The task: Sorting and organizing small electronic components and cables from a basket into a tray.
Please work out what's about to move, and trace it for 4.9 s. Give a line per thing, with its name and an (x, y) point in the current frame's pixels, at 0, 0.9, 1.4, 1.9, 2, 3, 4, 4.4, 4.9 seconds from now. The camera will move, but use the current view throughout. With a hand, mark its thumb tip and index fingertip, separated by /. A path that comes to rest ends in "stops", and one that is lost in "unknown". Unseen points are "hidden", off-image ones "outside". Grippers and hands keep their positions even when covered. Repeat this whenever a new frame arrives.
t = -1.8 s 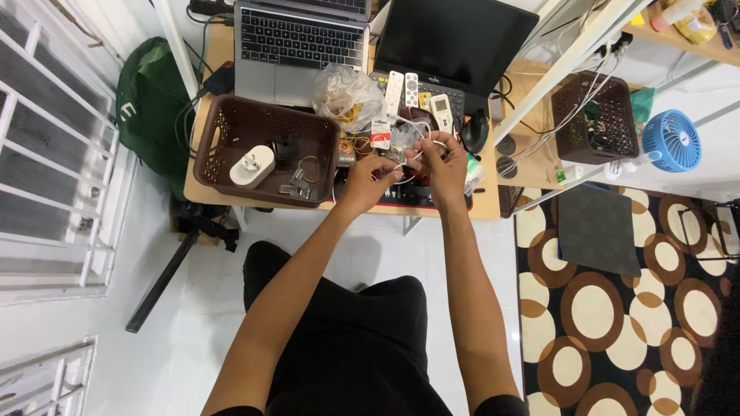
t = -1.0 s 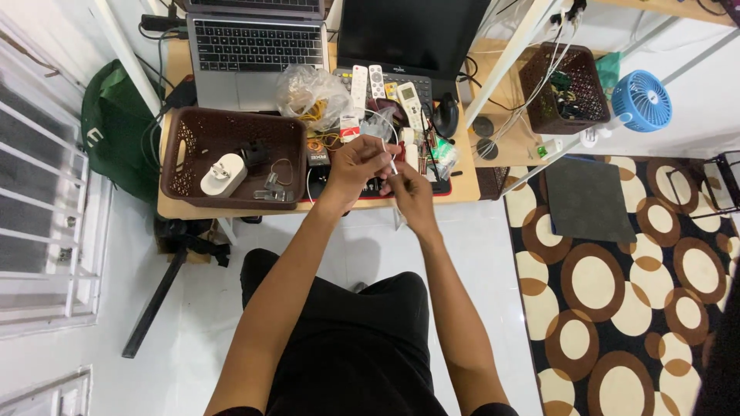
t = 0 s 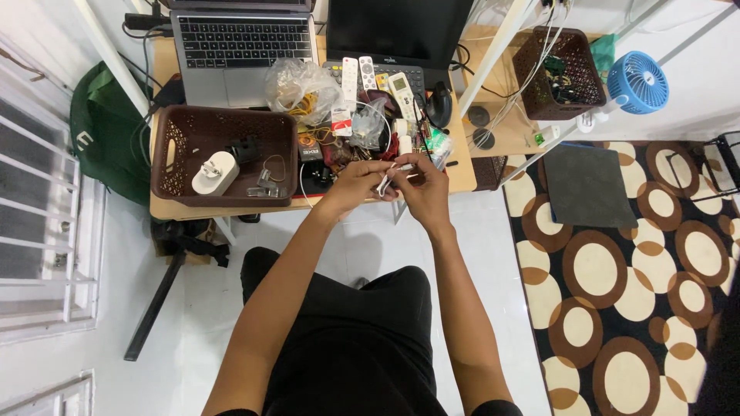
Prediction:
short white USB cable: (387, 178) (385, 165) (391, 168) (501, 149) (530, 145) (586, 117) (586, 117) (546, 111) hidden
bundled black USB cable: hidden hidden hidden hidden hidden hidden (566, 100) (520, 107) (420, 110)
left hand: (386, 173)/(398, 169) (377, 154)/(387, 151) (398, 164)/(396, 163) (502, 139)/(501, 143) (528, 135)/(528, 139) (563, 103)/(563, 98) (565, 102)/(564, 96) (516, 113)/(513, 106) (419, 119)/(414, 108)
right hand: (391, 171)/(397, 162) (399, 174)/(398, 163) (406, 180)/(403, 164) (508, 156)/(511, 143) (536, 153)/(539, 140) (597, 118)/(595, 116) (594, 115)/(598, 107) (551, 110)/(548, 104) (429, 117)/(433, 113)

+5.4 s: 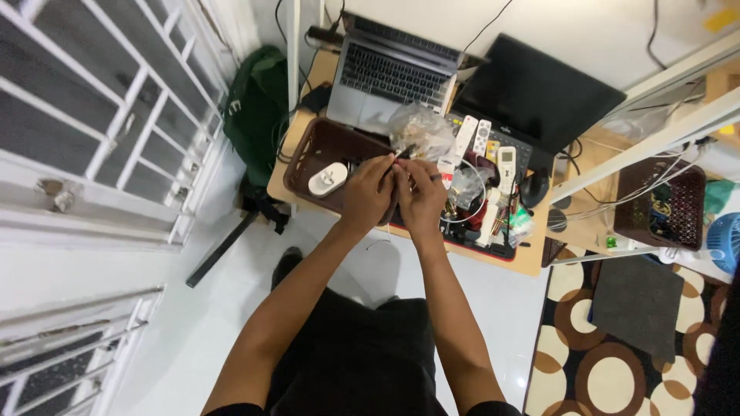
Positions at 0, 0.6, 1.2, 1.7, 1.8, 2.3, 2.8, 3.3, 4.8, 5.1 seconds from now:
short white USB cable: hidden hidden hidden hidden (401, 203) (417, 229) (409, 232) (419, 232) (383, 189) (383, 190)
bundled black USB cable: (400, 156) (381, 180) (380, 184) (373, 182) (375, 183) (364, 200) (349, 200) (346, 172) (374, 175) (375, 175)
left hand: (392, 170)/(390, 155) (378, 201)/(380, 186) (371, 196)/(372, 185) (370, 188)/(371, 177) (373, 188)/(372, 179) (362, 206)/(365, 195) (353, 206)/(355, 196) (330, 181)/(331, 174) (367, 182)/(367, 174) (371, 183)/(371, 175)
right hand: (399, 167)/(402, 162) (385, 189)/(393, 184) (395, 181)/(403, 180) (402, 180)/(396, 185) (410, 180)/(400, 185) (411, 194)/(413, 202) (411, 193)/(415, 202) (437, 193)/(438, 205) (395, 179)/(400, 165) (392, 179)/(400, 163)

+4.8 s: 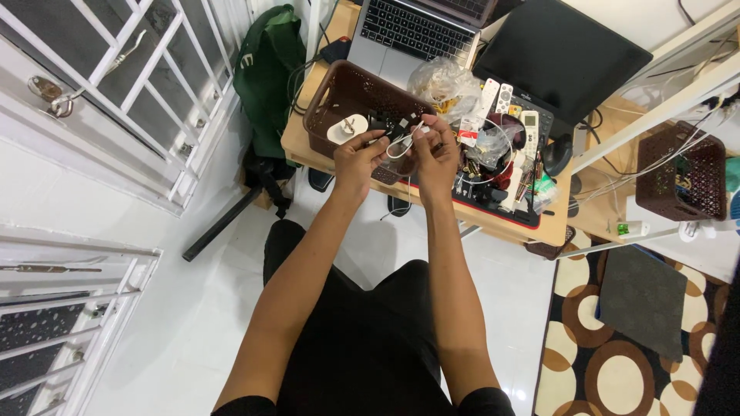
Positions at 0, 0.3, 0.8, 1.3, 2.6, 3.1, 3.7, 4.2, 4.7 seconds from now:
short white USB cable: (404, 143) (403, 145) (400, 148) (402, 143) (391, 147) (380, 136) (378, 127) (400, 126) (416, 135)
bundled black USB cable: (391, 134) (392, 133) (394, 133) (396, 133) (377, 126) (373, 121) (365, 114) (380, 121) (385, 123)
left hand: (384, 141)/(383, 133) (388, 141)/(388, 134) (389, 138)/(387, 132) (391, 140)/(391, 134) (373, 134)/(371, 126) (366, 132)/(364, 123) (360, 124)/(360, 116) (373, 129)/(372, 120) (378, 132)/(377, 123)
right hand: (417, 131)/(422, 118) (414, 132)/(422, 117) (405, 143)/(420, 122) (405, 138)/(421, 121) (413, 144)/(415, 134) (378, 151)/(378, 134) (392, 130)/(388, 115) (429, 115)/(421, 117) (427, 127)/(421, 122)

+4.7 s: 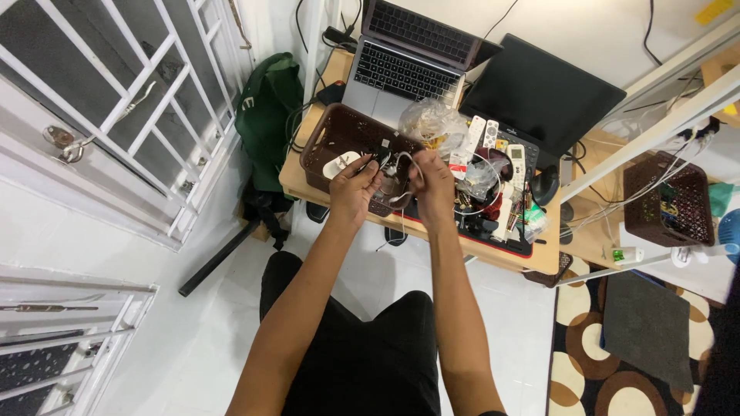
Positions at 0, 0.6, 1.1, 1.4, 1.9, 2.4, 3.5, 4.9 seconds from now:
short white USB cable: (409, 168) (409, 166) (389, 157) (389, 152) (390, 162) (391, 177) (390, 182) (408, 167)
right hand: (419, 161)/(414, 155) (424, 162)/(424, 148) (394, 168)/(396, 155) (392, 172)/(395, 156) (388, 168)/(397, 160) (392, 167)/(393, 153) (388, 174)/(390, 180) (420, 173)/(421, 163)

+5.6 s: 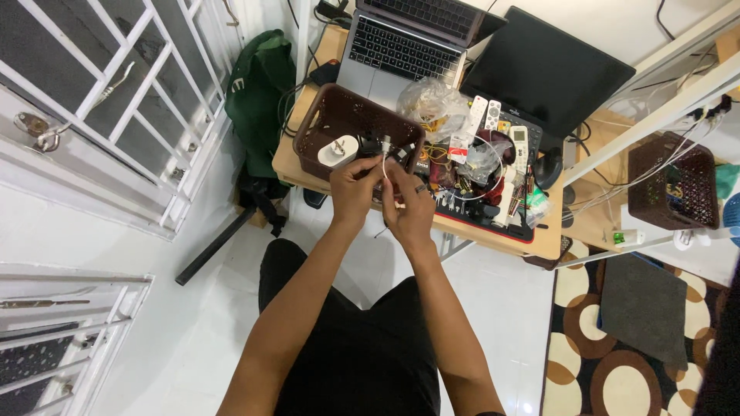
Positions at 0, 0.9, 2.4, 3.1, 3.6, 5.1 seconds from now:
short white USB cable: (384, 165) (383, 184) (386, 183) (386, 181) hidden (396, 159)
bundled black USB cable: (395, 158) (394, 173) (391, 182) (389, 185) (385, 186) (391, 178)
left hand: (382, 165)/(383, 155) (384, 172)/(388, 165) (383, 174)/(389, 169) (387, 175)/(391, 174) (393, 201)/(387, 197) (388, 155)/(400, 163)
right hand: (386, 180)/(389, 161) (384, 184)/(394, 158) (392, 195)/(391, 168) (395, 193)/(391, 174) (391, 196)/(385, 179) (403, 173)/(405, 160)

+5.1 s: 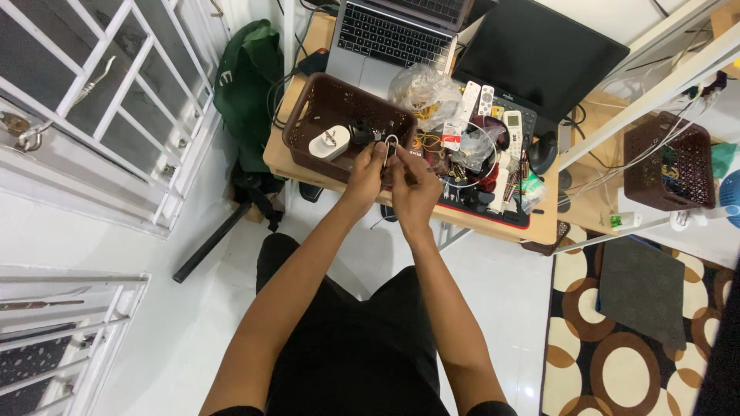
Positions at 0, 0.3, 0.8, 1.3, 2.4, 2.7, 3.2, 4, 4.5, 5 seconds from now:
short white USB cable: (390, 147) (387, 141) (382, 155) (371, 154) (383, 173) (384, 175) (387, 173) (386, 166) (384, 171) (388, 162)
bundled black USB cable: (385, 166) (385, 166) (378, 165) (367, 159) (379, 171) (386, 178) (384, 174) (383, 170) (386, 170) (385, 163)
left hand: (381, 144)/(395, 151) (379, 139)/(395, 148) (375, 139)/(387, 150) (360, 134)/(369, 146) (385, 153)/(391, 160) (386, 164)/(384, 175) (391, 161)/(393, 174) (388, 159)/(398, 158) (387, 164)/(398, 156) (391, 156)/(384, 150)
right hand: (397, 161)/(399, 148) (390, 159)/(392, 142) (389, 170)/(391, 160) (377, 190)/(378, 181) (390, 164)/(396, 146) (386, 175)/(378, 147) (390, 171)/(387, 156) (387, 172)/(386, 155) (388, 176)/(387, 160) (391, 167)/(388, 150)

